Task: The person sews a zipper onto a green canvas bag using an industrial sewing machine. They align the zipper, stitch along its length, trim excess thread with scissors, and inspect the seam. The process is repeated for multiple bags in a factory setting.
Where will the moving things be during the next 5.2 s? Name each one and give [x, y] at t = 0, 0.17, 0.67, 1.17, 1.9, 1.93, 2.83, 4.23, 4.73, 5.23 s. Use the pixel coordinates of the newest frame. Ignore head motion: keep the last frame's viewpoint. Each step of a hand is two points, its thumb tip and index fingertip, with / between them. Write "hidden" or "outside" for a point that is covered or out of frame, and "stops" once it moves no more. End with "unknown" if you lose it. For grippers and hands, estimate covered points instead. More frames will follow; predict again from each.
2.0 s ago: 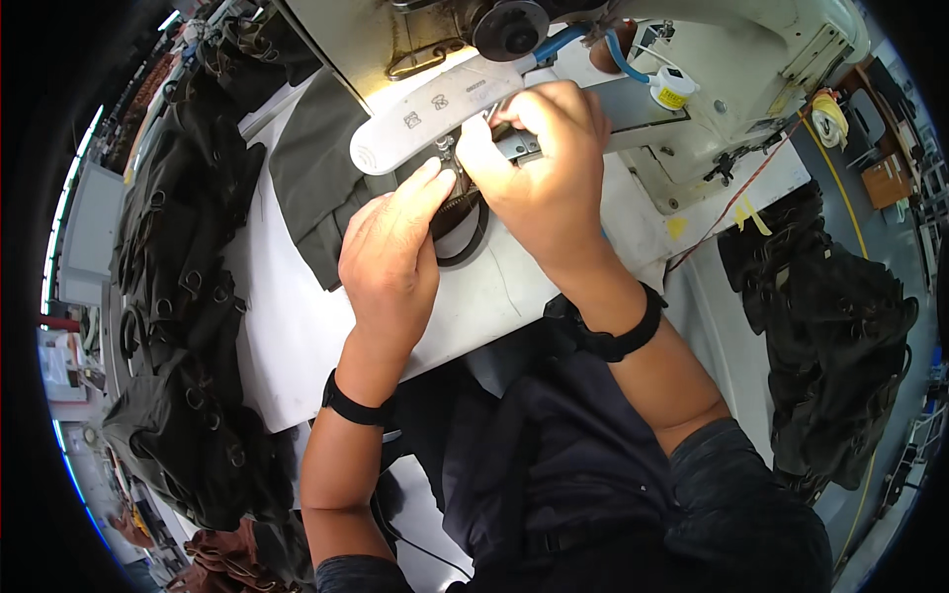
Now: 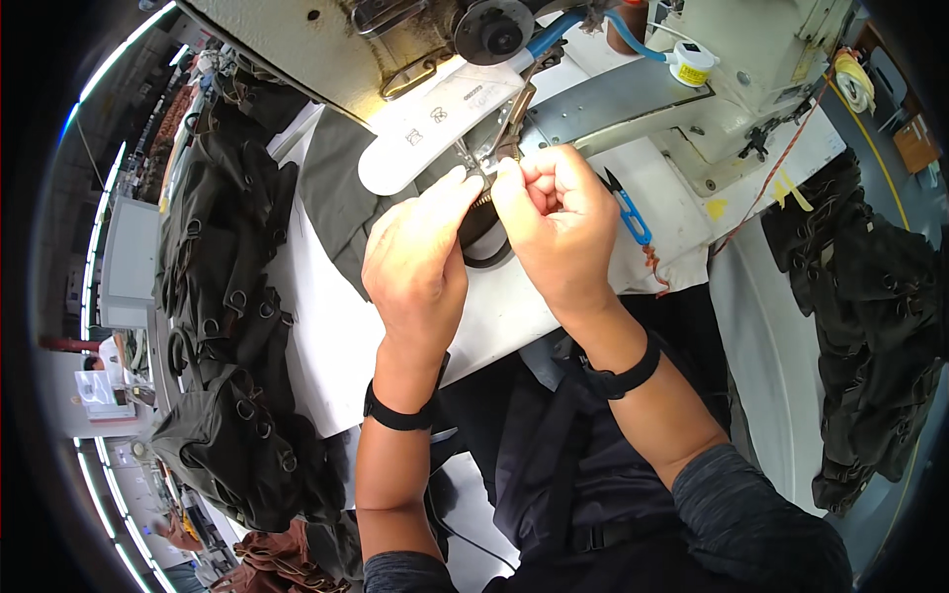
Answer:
green canvas bag with zipper: [356, 200] [352, 203] [353, 193] [353, 197] [352, 197] [351, 197] [352, 176] [409, 201] [356, 195] [355, 181]
left hand: [447, 220]/[473, 185] [445, 220]/[471, 185] [443, 213]/[467, 181] [446, 212]/[464, 181] [443, 207]/[462, 183] [443, 208]/[463, 183] [432, 199]/[436, 168] [379, 136]/[383, 134] [441, 206]/[458, 183] [437, 211]/[461, 183]
right hand: [503, 168]/[514, 183] [502, 164]/[519, 182] [498, 162]/[520, 173] [493, 143]/[495, 152] [493, 139]/[498, 162] [494, 140]/[498, 163] [493, 135]/[497, 155] stops

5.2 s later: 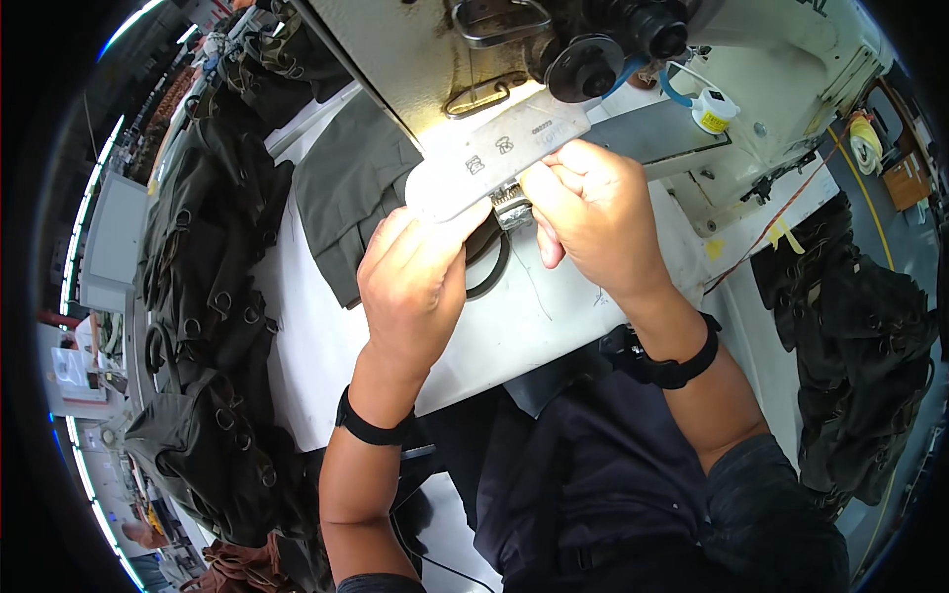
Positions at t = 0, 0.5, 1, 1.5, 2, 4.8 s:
green canvas bag with zipper: [368, 193] [370, 203] [375, 187] [423, 210] [428, 326] [465, 347]
left hand: [450, 233]/[480, 208] [451, 226]/[483, 200] [434, 240]/[450, 183] [505, 297]/[479, 277] [466, 201]/[452, 196] [476, 188]/[481, 156]

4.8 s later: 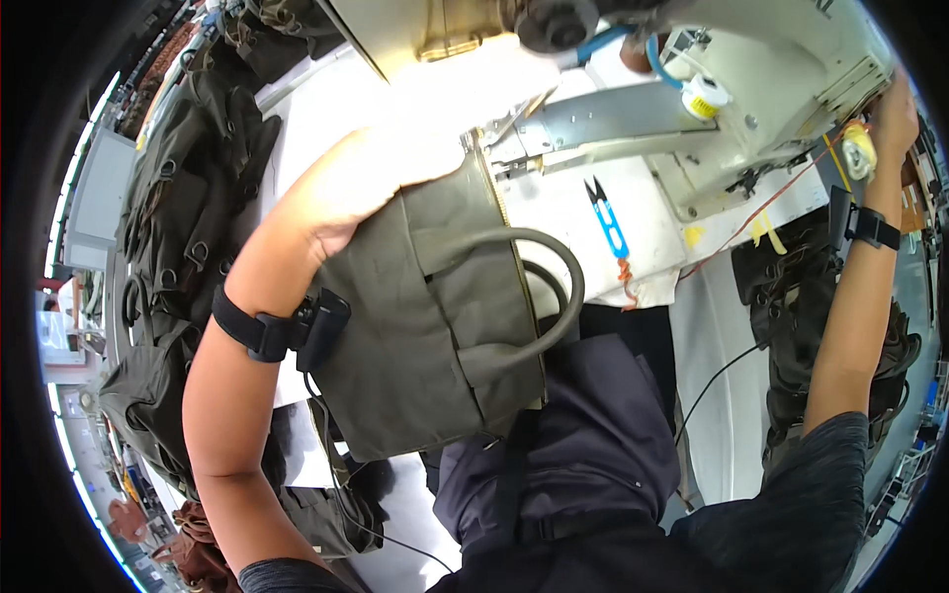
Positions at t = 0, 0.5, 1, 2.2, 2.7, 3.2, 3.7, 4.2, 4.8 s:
green canvas bag with zipper: [427, 304] [430, 317] [430, 315] [427, 310] [426, 311] [433, 314] [430, 322] [442, 325] [445, 325]
left hand: [450, 147]/[458, 117] [417, 150]/[420, 105] [420, 137]/[434, 79] [436, 122]/[467, 76] [416, 136]/[428, 115] [448, 138]/[450, 122] [434, 167]/[435, 155] [440, 169]/[446, 157] [449, 168]/[458, 148]

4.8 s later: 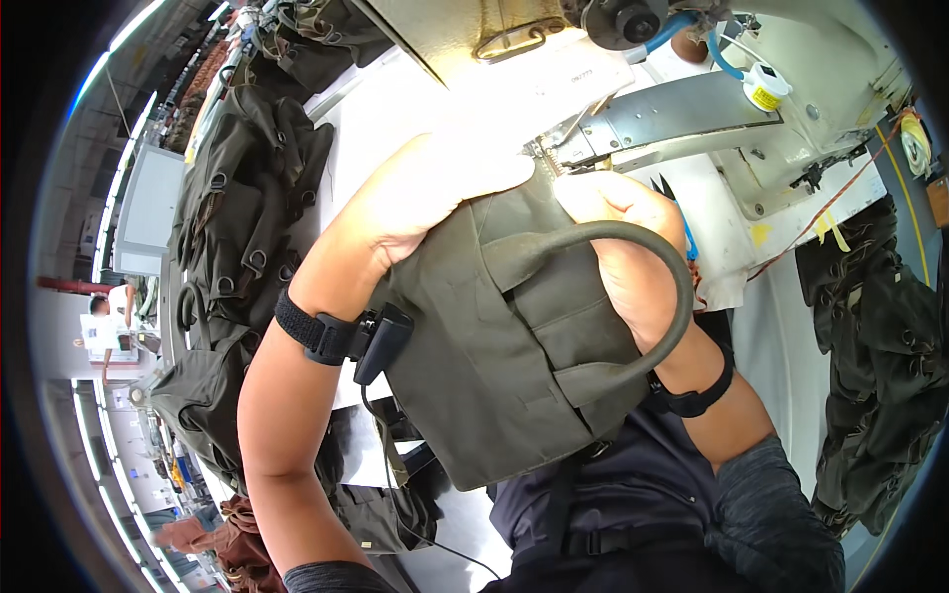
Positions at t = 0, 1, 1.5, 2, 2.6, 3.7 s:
green canvas bag with zipper: [516, 334] [485, 292] [492, 290] [486, 284] [488, 289] [485, 281]
left hand: [516, 170]/[524, 149] [504, 127]/[509, 113] [522, 139]/[550, 98] [516, 132]/[532, 109] [520, 108]/[518, 101] [519, 105]/[529, 109]
right hand: [565, 198]/[561, 205] [567, 187]/[557, 181] [583, 189]/[569, 179] [583, 204]/[580, 181] [575, 182]/[563, 177] [600, 211]/[594, 201]

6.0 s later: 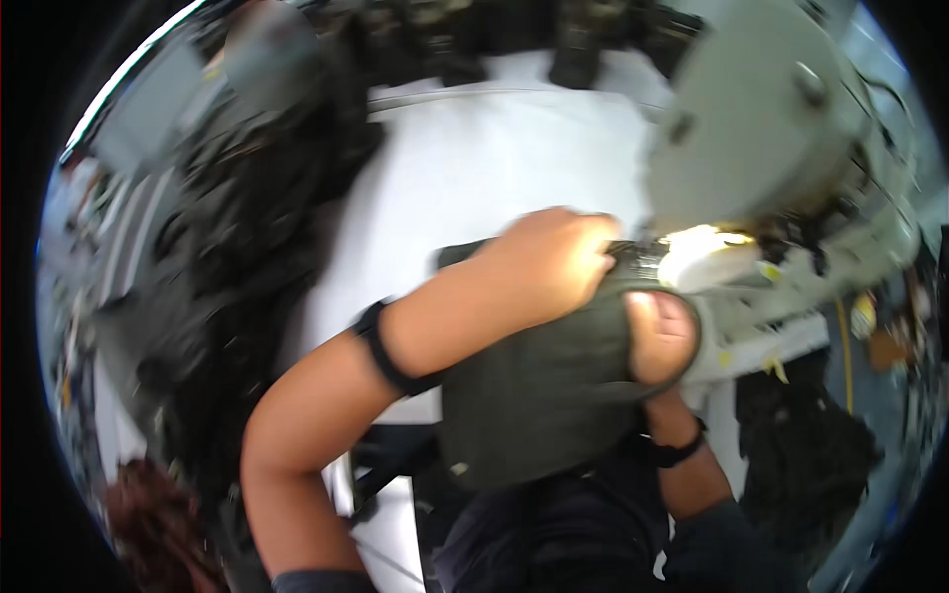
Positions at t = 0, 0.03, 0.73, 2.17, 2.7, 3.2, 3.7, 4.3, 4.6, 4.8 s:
green canvas bag with zipper: [541, 371] [540, 374] [527, 360] [588, 400] [582, 382] [555, 359] [620, 373] [586, 327] [590, 316] [595, 306]
left hand: [596, 263]/[603, 250] [605, 263]/[606, 252] [619, 353]/[628, 296] [583, 435]/[605, 444] [583, 437]/[603, 444] [635, 404]/[667, 362] [621, 460]/[627, 380] [628, 443]/[600, 359] [632, 412]/[604, 329] [629, 404]/[612, 325]
right hand: [632, 297]/[627, 292] [635, 296]/[631, 290] [628, 310]/[616, 320] [624, 421]/[601, 445] [607, 425]/[589, 449] [611, 422]/[592, 448] [634, 428]/[625, 452] [624, 425]/[599, 442] [628, 391]/[608, 414] [630, 379]/[614, 408]

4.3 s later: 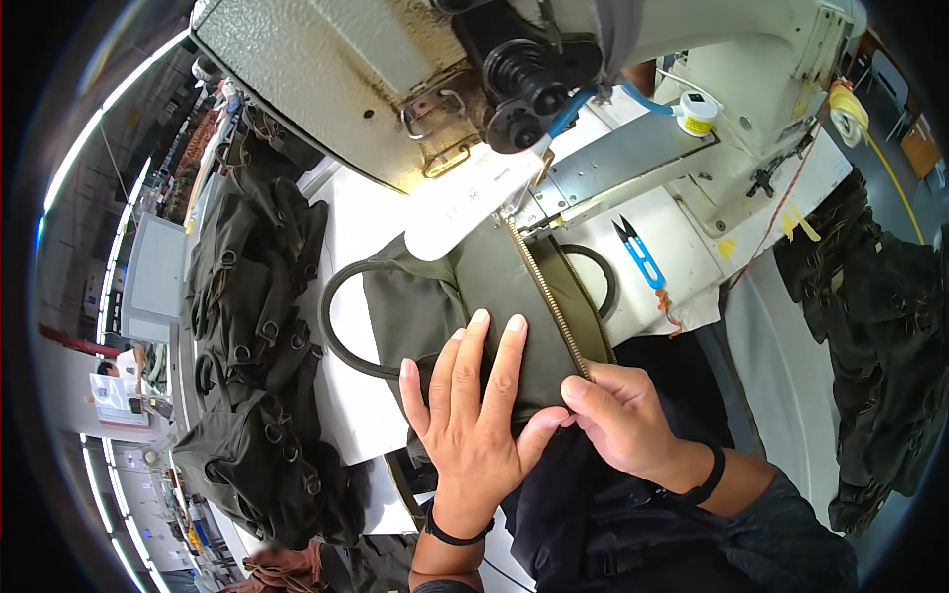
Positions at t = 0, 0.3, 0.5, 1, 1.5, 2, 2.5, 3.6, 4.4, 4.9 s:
green canvas bag with zipper: [474, 304] [475, 292] [475, 280] [420, 279] [411, 236] [408, 255] [407, 253] [394, 250] [383, 262] [388, 269]
metal swing-arm sewing guide: [525, 193] [525, 193] [525, 193] [525, 193] [525, 193] [525, 193] [525, 193] hidden [529, 183] [532, 170]
left hand: [574, 405]/[512, 327] [564, 370]/[501, 295] [558, 361]/[509, 288] [535, 340]/[511, 275] [505, 283]/[457, 232] [523, 288]/[501, 245] [497, 277]/[498, 252] [482, 251]/[484, 239] [477, 239]/[479, 229] [481, 235]/[481, 222]
right hand: [570, 385]/[554, 409] [556, 348]/[549, 378] [552, 334]/[553, 370] [537, 308]/[536, 339] [516, 247]/[512, 284] [527, 237]/[519, 254] [523, 241]/[516, 262] [528, 231]/[517, 247] [513, 194]/[529, 228] [511, 192]/[529, 224]

